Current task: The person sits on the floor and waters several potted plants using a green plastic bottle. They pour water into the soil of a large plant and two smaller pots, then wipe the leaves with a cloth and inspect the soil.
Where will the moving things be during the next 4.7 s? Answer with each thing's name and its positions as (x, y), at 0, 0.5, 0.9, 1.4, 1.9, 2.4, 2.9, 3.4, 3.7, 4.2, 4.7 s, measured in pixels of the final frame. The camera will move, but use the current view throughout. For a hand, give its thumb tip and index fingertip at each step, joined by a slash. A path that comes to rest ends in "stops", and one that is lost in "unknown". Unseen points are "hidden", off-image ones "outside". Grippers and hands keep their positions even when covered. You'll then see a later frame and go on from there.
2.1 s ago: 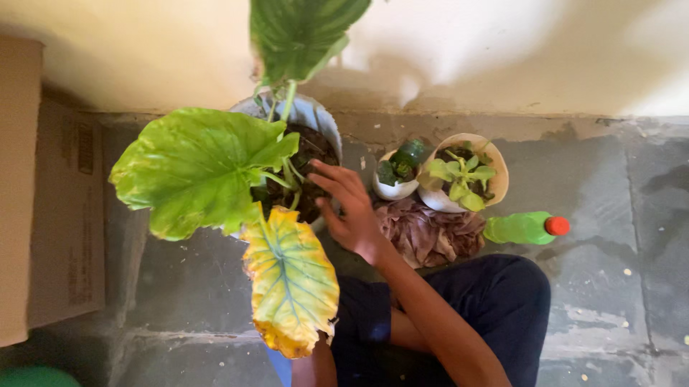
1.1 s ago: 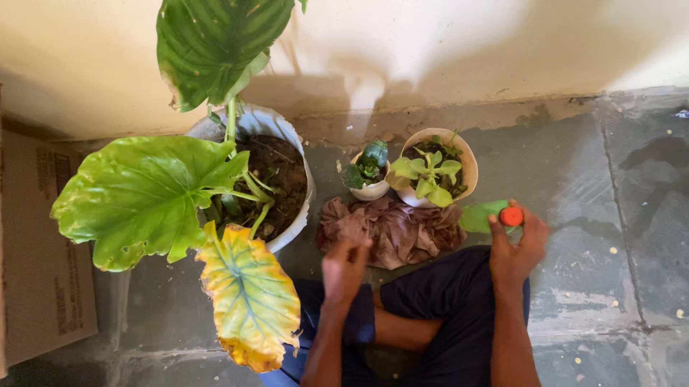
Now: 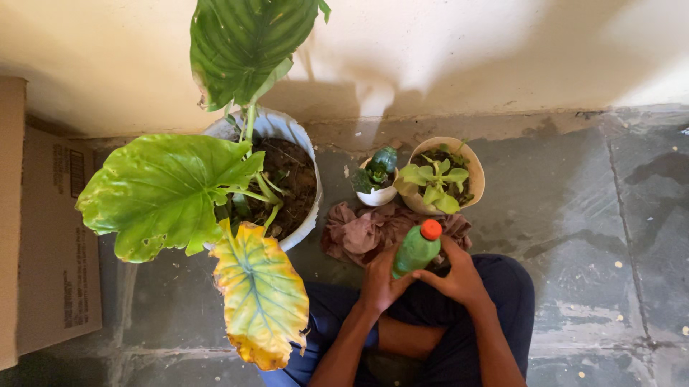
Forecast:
green plastic bottle with red cap: (417, 249) (412, 249) (417, 251) (441, 265) (482, 266) (490, 256) (488, 262) (485, 263) (489, 259) (467, 274) (402, 283)
left hand: (421, 272)/(406, 243) (417, 274)/(398, 248) (417, 278)/(403, 252) (417, 272)/(408, 250) (405, 254)/(400, 243) (404, 254)/(401, 245) (405, 255)/(402, 244) (404, 255)/(402, 246) (404, 254)/(402, 245) (407, 252)/(403, 246) (404, 275)/(402, 268)
right hand: (415, 274)/(429, 233) (402, 275)/(417, 234) (402, 274)/(417, 241) (444, 270)/(438, 244) (512, 244)/(446, 240) (512, 225)/(451, 233) (510, 231)/(449, 238) (505, 231)/(445, 240) (519, 235)/(455, 231) (496, 273)/(438, 248) (405, 284)/(389, 254)

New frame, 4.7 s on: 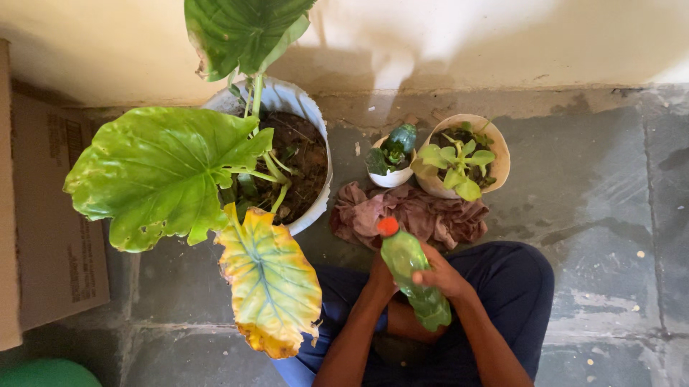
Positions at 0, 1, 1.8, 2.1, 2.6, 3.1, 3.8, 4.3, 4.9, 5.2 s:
green plastic bottle with red cap: (412, 273) (407, 235) (411, 237) (421, 252) (350, 295) (344, 284) (342, 287) (328, 295) stops
left hand: (413, 262)/(411, 256) (416, 254)/(413, 245) (417, 251)/(411, 232) (421, 256)/(414, 236) (422, 252)/(416, 232) stops
right hand: (415, 275)/(399, 242) (427, 206)/(390, 211) (435, 210)/(392, 210) (444, 235)/(403, 226) (347, 285)/(326, 267) (338, 248)/(315, 253) (327, 239)/(299, 244) (312, 237)/(283, 237) (306, 234)/(275, 236) (306, 235)/(274, 238)

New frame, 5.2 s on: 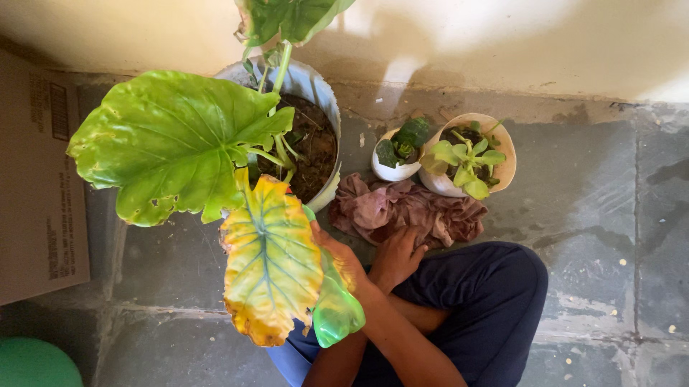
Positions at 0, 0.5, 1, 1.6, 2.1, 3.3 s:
green plastic bottle with red cap: (332, 288) (332, 291) (334, 300) (442, 225) (517, 211) (524, 202)
right hand: (316, 224)/(280, 224) (316, 227)/(283, 224) (303, 237)/(285, 230) (420, 240)/(447, 208) (497, 217)/(535, 198) (518, 219)/(543, 227)

